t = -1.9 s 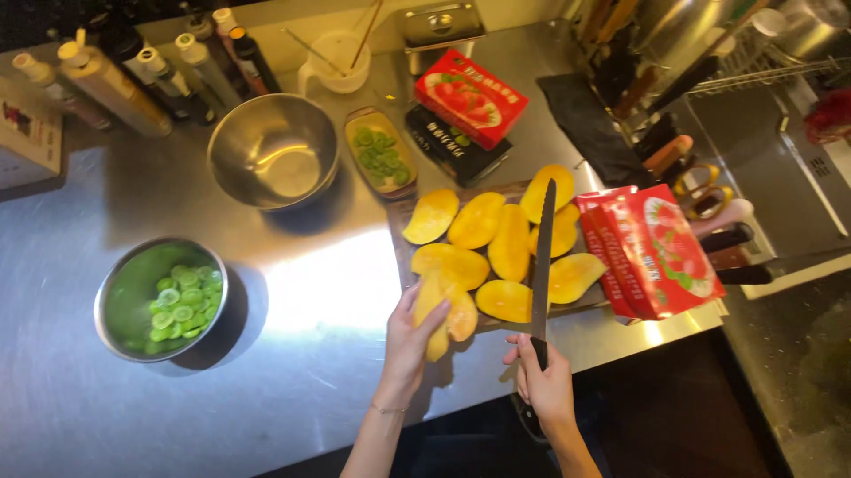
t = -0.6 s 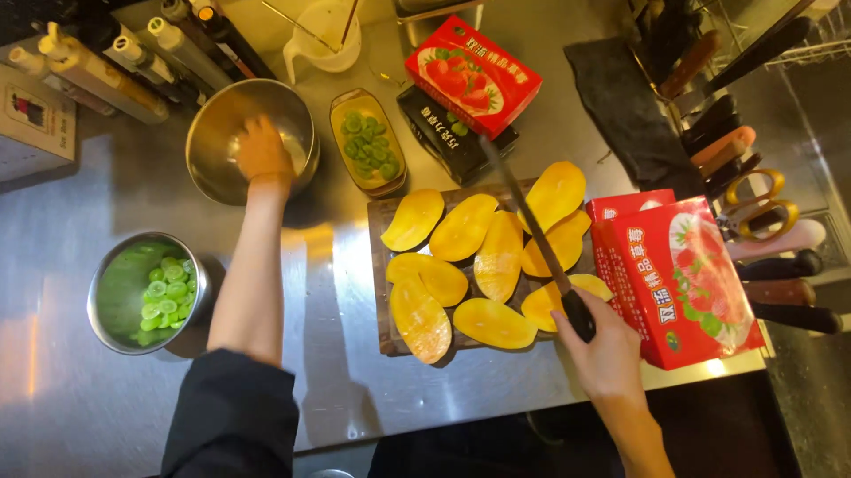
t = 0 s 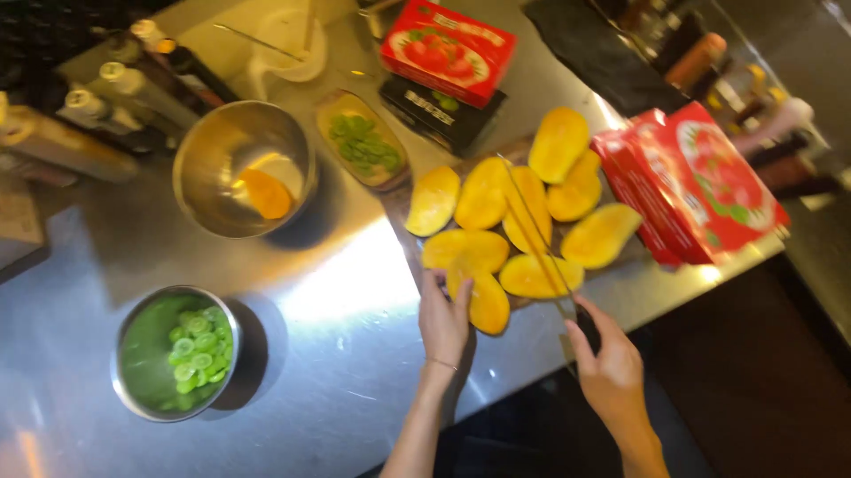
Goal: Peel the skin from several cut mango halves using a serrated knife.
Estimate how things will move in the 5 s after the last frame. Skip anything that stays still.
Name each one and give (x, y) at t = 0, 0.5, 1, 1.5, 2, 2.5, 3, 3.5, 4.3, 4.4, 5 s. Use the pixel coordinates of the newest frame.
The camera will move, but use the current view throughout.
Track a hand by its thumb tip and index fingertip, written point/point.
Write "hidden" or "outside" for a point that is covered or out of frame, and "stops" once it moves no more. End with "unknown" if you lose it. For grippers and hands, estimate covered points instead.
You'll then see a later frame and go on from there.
long serrated knife with black handle: (552, 272) (609, 375) (713, 389) (688, 377) (694, 380) (684, 393) (677, 398) (676, 400) (698, 366) (693, 361) (704, 340)
yellow mango half: (484, 301) (625, 349) (694, 366) (694, 370) (700, 380) (723, 398) (736, 408) (739, 415) (738, 440) (738, 441) (624, 417)
left hand: (469, 282)/(445, 272) (592, 306)/(612, 312) (653, 346)/(673, 351) (648, 350)/(669, 354) (651, 354)/(676, 359) (670, 354)/(683, 361) (671, 356)/(704, 368) (686, 359)/(719, 380) (707, 379)/(726, 402) (707, 378)/(728, 405) (599, 373)/(594, 381)
right hand: (570, 323)/(581, 298) (681, 429)/(694, 385) (769, 430)/(780, 401) (748, 427)/(761, 399) (756, 430)/(771, 399) (766, 441)/(760, 401) (764, 444)/(751, 404) (760, 442)/(749, 403) (763, 410)/(761, 376) (756, 404)/(755, 372) (743, 385)/(738, 364)

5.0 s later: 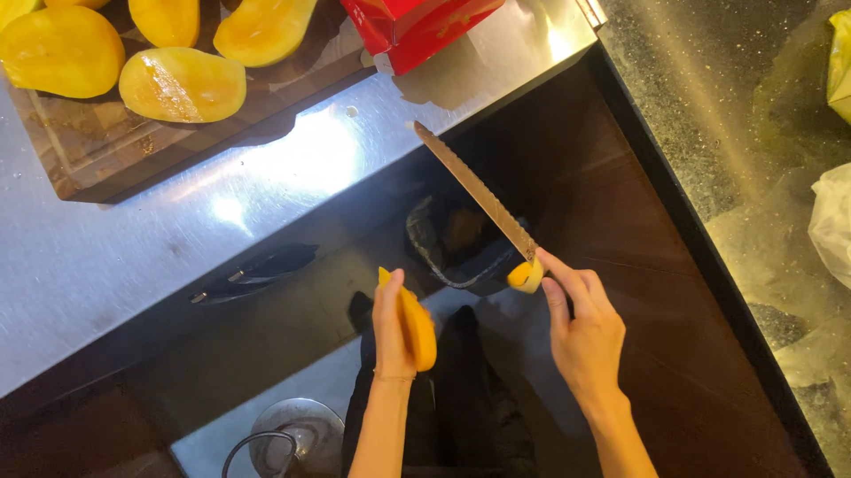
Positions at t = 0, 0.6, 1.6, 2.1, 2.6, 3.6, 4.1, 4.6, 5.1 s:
long serrated knife with black handle: (503, 219) (475, 258) (402, 312) (392, 316) (398, 303) (422, 269) (417, 281) (427, 264) (489, 233)
yellow mango half: (414, 325) (434, 298) (442, 286) (444, 288) (456, 307) (472, 333) (476, 333) (483, 339) (492, 364)
left hand: (397, 274)/(402, 285) (405, 255)/(422, 252) (415, 248)/(436, 253) (408, 244)/(450, 261) (420, 253)/(469, 271) (456, 279)/(502, 291) (467, 319)/(518, 282) (477, 324)/(521, 273) (500, 353)/(531, 312)
right hand: (546, 280)/(542, 251) (519, 329)/(516, 295) (472, 359)/(469, 319) (476, 364)/(473, 320) (486, 351)/(481, 309) (510, 319)/(502, 275) (522, 333)/(516, 292) (523, 320)/(521, 284) (559, 296)/(554, 279)

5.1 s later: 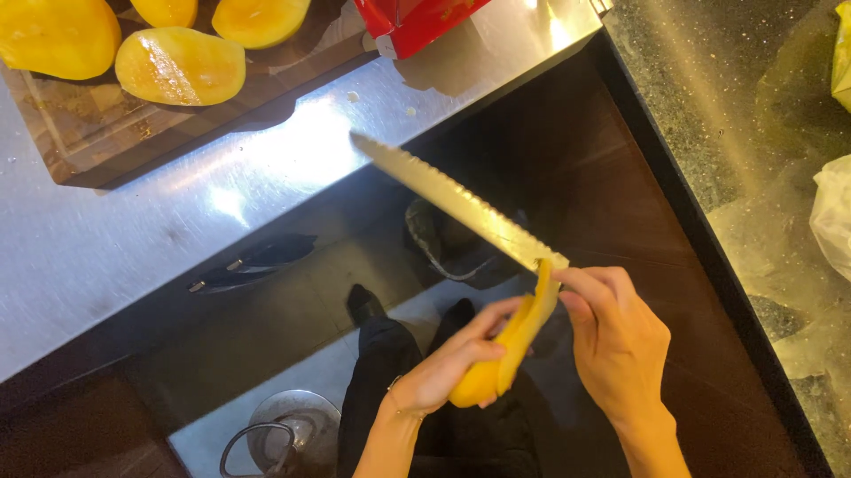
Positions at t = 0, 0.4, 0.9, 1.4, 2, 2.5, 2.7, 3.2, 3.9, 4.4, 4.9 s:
long serrated knife with black handle: (492, 226) (520, 218) (403, 300) (410, 302) (415, 292) (421, 282) (423, 273) (433, 263) (436, 250) (467, 244) (490, 241)
yellow mango half: (495, 358) (424, 294) (449, 270) (455, 270) (464, 281) (469, 293) (471, 299) (474, 314) (474, 333) (465, 340) (427, 272)
left hand: (503, 348)/(535, 306) (407, 267)/(433, 266) (423, 243)/(455, 240) (431, 241)/(460, 229) (439, 248)/(476, 230) (444, 257)/(488, 237) (447, 260)/(494, 246) (461, 282)/(505, 264) (474, 298)/(507, 275) (478, 317)/(498, 294) (402, 240)/(429, 227)
right hand: (563, 290)/(558, 272) (562, 303)/(581, 272) (482, 344)/(476, 302) (494, 349)/(483, 307) (503, 343)/(496, 298) (509, 336)/(502, 288) (511, 326)/(507, 281) (517, 313)/(511, 264) (523, 303)/(517, 267) (536, 292)/(533, 279) (548, 309)/(563, 272)

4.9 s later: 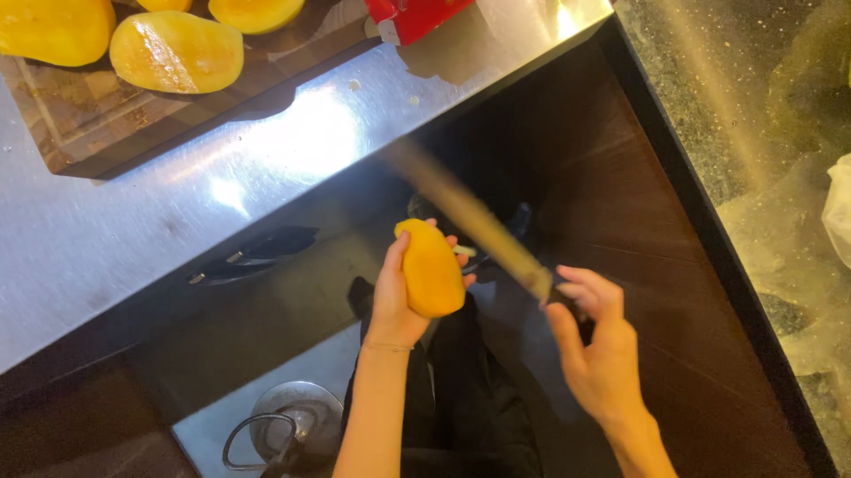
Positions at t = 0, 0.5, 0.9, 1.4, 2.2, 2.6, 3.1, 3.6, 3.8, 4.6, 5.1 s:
long serrated knife with black handle: (495, 239) (407, 299) (414, 290) (417, 289) (429, 263) (436, 257) (436, 255) (437, 256) (441, 251) (452, 258) (404, 298)
yellow mango half: (431, 270) (450, 266) (455, 270) (456, 271) (466, 287) (471, 298) (473, 314) (473, 329) (474, 330) (433, 272) (448, 267)
left hand: (405, 237)/(433, 225) (430, 237)/(462, 225) (434, 235)/(468, 224) (434, 238)/(471, 224) (444, 246)/(488, 236) (453, 252)/(502, 247) (465, 272)/(503, 260) (481, 290)/(516, 270) (482, 291)/(508, 277) (412, 238)/(437, 216) (426, 241)/(452, 224)
right hand: (552, 308)/(568, 271) (490, 339)/(485, 296) (495, 335)/(487, 294) (499, 332)/(492, 286) (514, 312)/(506, 265) (519, 305)/(512, 261) (523, 307)/(515, 262) (535, 311)/(525, 274) (535, 306)/(530, 276) (532, 319)/(544, 294) (490, 342)/(481, 298)

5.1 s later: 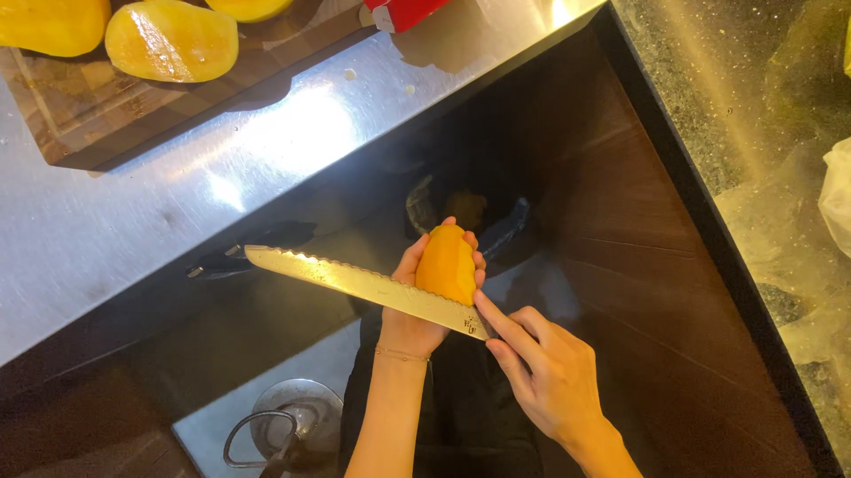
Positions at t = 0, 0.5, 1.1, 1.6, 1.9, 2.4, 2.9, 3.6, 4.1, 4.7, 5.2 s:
long serrated knife with black handle: (402, 296) (409, 288) (426, 266) (449, 252) (485, 236) (540, 219) (593, 129) (423, 178) (366, 266) (518, 337) (561, 212)
yellow mango half: (447, 266) (455, 276) (471, 297) (482, 304) (500, 316) (446, 299) outside outside outside hidden hidden
yellow mango half: (51, 23) (51, 23) (51, 23) (51, 23) (51, 23) (51, 23) (51, 23) (79, 50) (222, 187) (447, 275) (484, 312)
left hand: (424, 237)/(451, 220) (435, 239)/(466, 220) (455, 244)/(495, 238) (487, 257)/(528, 244) (513, 264)/(565, 252) (462, 271)/(492, 263) outside (143, 111)/(75, 2) (155, 131)/(274, 108) (439, 241)/(442, 234) (421, 261)/(454, 259)
right hand: (489, 341)/(480, 297) (500, 338)/(496, 290) (515, 322)/(509, 282) (538, 312)/(535, 260) (569, 316)/(564, 272) (593, 310)/(577, 291) (593, 213)/(611, 184) (412, 233)/(461, 185) (414, 335)/(406, 264) (500, 369)/(524, 298) (514, 296)/(522, 269)

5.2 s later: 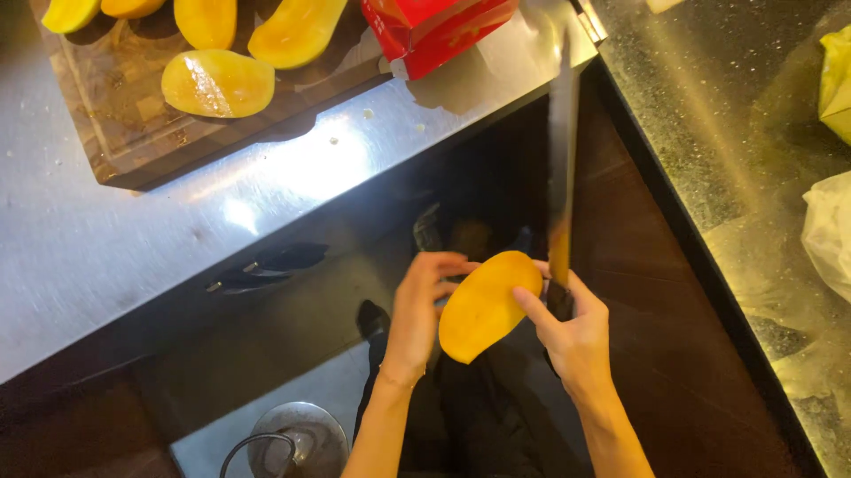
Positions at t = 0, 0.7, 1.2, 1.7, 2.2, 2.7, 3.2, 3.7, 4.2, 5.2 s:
long serrated knife with black handle: (561, 212) (445, 294) (440, 282) (435, 276) (438, 274) (445, 259) (459, 241) (503, 219) (439, 282) (420, 288)
yellow mango half: (489, 305) (477, 261) (481, 260) (483, 265) (487, 278) (501, 299) (509, 323) (482, 317) (445, 279) (460, 281)
left hand: (429, 257)/(461, 257) (456, 216)/(466, 221) (461, 221)/(465, 232) (469, 230)/(459, 216) (468, 238)/(473, 210) (470, 241)/(498, 219) (499, 267)/(524, 238) (468, 265)/(487, 244) (421, 242)/(442, 244) (437, 242)/(460, 222)
right hand: (518, 293)/(526, 268) (501, 337)/(515, 288) (500, 323)/(499, 281) (506, 327)/(507, 282) (518, 324)/(514, 277) (526, 313)/(521, 265) (535, 301)/(532, 252) (557, 287)/(552, 259) (506, 332)/(504, 292) (496, 337)/(490, 298)

